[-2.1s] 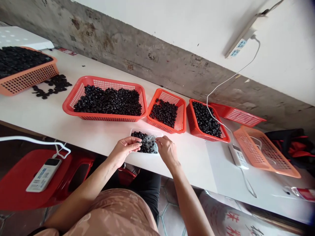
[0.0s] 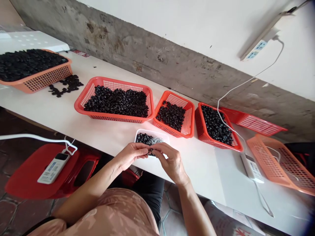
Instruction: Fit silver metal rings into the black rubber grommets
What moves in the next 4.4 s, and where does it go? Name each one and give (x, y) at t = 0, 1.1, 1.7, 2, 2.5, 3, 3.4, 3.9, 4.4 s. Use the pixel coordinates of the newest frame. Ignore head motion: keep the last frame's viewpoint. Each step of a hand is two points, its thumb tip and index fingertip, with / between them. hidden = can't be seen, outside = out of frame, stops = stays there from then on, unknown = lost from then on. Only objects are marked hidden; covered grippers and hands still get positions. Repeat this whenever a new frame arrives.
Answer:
black rubber grommet: (150, 151) (150, 150) (151, 152) (150, 152) (150, 153) (172, 126) hidden hidden hidden
left hand: (150, 151)/(151, 149) (151, 149)/(152, 147) (152, 151)/(151, 154) (150, 152)/(152, 156) (152, 155)/(151, 158) (148, 151)/(149, 150) (147, 151)/(147, 151) (144, 148)/(144, 149) (145, 148)/(144, 149)
right hand: (155, 150)/(149, 148) (150, 153)/(149, 144) (145, 153)/(146, 145) (148, 153)/(147, 147) (147, 155)/(147, 154) (168, 133)/(171, 131) (170, 136)/(169, 137) (161, 145)/(156, 144) (162, 144)/(158, 145)

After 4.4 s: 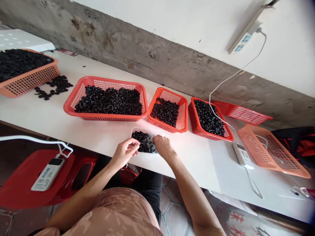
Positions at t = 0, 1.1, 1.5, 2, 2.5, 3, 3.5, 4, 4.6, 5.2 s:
left hand: (140, 145)/(139, 147) (141, 145)/(142, 140) (145, 141)/(143, 140) (144, 143)/(144, 141) (144, 146)/(143, 143) (144, 141)/(144, 140) (146, 140)/(150, 139) (148, 139)/(149, 143) (149, 138)/(150, 141) (147, 138)/(145, 139)
right hand: (157, 141)/(154, 142) (143, 140)/(143, 143) (147, 137)/(146, 142) (150, 139)/(150, 141) (150, 139)/(148, 140) (152, 138)/(149, 138) (150, 139)/(149, 145) (153, 138)/(149, 141) (158, 138)/(156, 139) (146, 144)/(144, 144)

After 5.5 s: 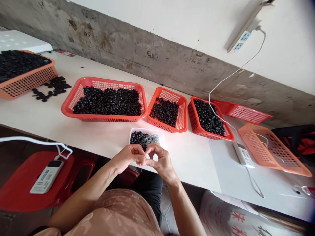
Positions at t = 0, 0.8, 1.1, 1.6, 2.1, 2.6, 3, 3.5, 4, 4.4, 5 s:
black rubber grommet: (143, 146) (143, 150) (142, 150) (142, 149) (142, 156) (132, 171) (134, 169) (141, 156) (144, 153) stops
small silver metal ring: hidden hidden hidden (149, 138) (143, 154) (134, 171) (135, 168) (142, 157) (145, 153) (144, 154) hidden
left hand: (147, 156)/(143, 156) (141, 150)/(141, 147) (141, 149)/(141, 145) (141, 148)/(141, 146) (141, 155)/(142, 155) (130, 170)/(132, 170) (132, 169)/(134, 169) (141, 157)/(141, 153) (145, 154)/(143, 152) (146, 153)/(143, 152) (147, 150)/(145, 150)
right hand: (142, 157)/(146, 153) (158, 136)/(156, 138) (153, 138)/(153, 139) (150, 139)/(149, 138) (146, 157)/(140, 149) (136, 169)/(130, 167) (138, 169)/(132, 164) (145, 158)/(142, 157) (147, 154)/(144, 153) (147, 153)/(144, 154) (146, 152)/(146, 148)

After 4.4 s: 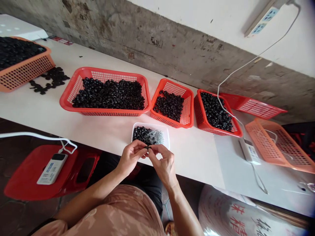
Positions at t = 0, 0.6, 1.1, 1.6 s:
left hand: (150, 150)/(146, 149) (151, 147)/(149, 147) (150, 148)/(150, 150) (152, 148)/(153, 152)
right hand: (151, 149)/(148, 151) (150, 149)/(150, 144) (146, 149)/(150, 148) (148, 147)/(152, 147)

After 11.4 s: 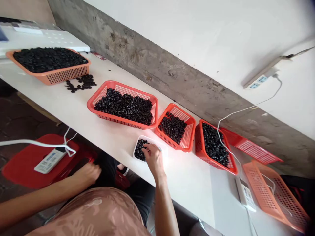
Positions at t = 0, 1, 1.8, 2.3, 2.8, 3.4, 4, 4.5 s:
black rubber grommet: hidden hidden (146, 153) (146, 153) (146, 156) (146, 156) (144, 155) (140, 178)
small silver metal ring: hidden hidden hidden (154, 151) (148, 155) (148, 155) (146, 158) (142, 179)
right hand: (145, 148)/(144, 145) (156, 148)/(153, 148) (153, 154)/(151, 154) (156, 150)/(154, 152) (151, 157)/(151, 152) (150, 156)/(153, 150) (149, 159)/(152, 153) (139, 178)/(144, 158)

